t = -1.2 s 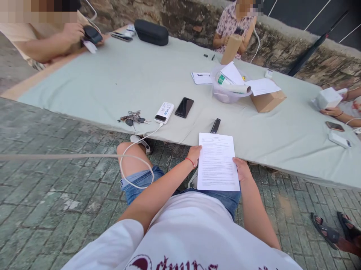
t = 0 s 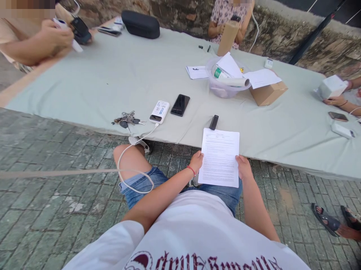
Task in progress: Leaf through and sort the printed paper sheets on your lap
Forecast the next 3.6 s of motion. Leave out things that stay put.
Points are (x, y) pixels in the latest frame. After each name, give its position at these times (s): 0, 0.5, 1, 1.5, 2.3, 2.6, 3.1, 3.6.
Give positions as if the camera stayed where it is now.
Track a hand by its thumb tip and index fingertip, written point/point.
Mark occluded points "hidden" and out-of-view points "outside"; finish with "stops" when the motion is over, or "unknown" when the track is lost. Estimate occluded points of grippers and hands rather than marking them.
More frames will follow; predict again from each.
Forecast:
left hand: (204, 154)/(205, 157) (205, 153)/(205, 157) (206, 153)/(203, 159) (206, 153)/(205, 158) (205, 157)/(205, 161) (204, 155)/(204, 160) (204, 157)/(202, 164) (203, 158)/(201, 164)
right hand: (234, 156)/(232, 157) (242, 153)/(240, 153) (220, 133)/(217, 135) (217, 133)/(215, 137) (215, 132)/(214, 134) (216, 132)/(216, 134) (221, 124)/(220, 126) (205, 114)/(207, 112)

